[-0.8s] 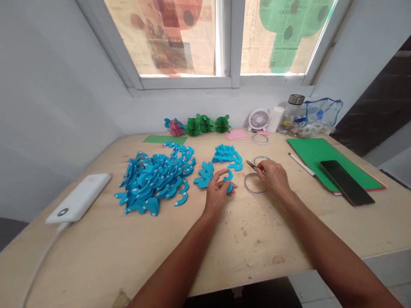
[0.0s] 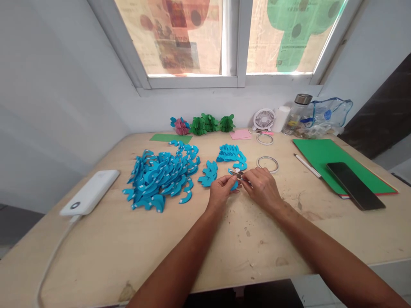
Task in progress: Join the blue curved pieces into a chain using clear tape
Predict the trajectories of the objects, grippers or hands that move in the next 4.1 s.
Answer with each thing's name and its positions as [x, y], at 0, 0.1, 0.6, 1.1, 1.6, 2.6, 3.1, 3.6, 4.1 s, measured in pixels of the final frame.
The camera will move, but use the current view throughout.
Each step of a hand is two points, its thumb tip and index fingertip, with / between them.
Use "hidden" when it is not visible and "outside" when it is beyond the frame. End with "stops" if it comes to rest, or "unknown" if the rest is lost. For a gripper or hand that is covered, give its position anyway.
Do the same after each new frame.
blue curved piece: [235, 185] [234, 185] [236, 187] [235, 187] [237, 188] [238, 187] [245, 184] [242, 184] [241, 184]
left hand: [239, 177]/[239, 178] [238, 178]/[238, 179] [240, 179]/[240, 183] [241, 179]/[240, 183] [240, 179]/[240, 181] [241, 179]/[236, 182] [247, 184]/[244, 186] [242, 183]/[241, 183] [242, 184]/[241, 185]

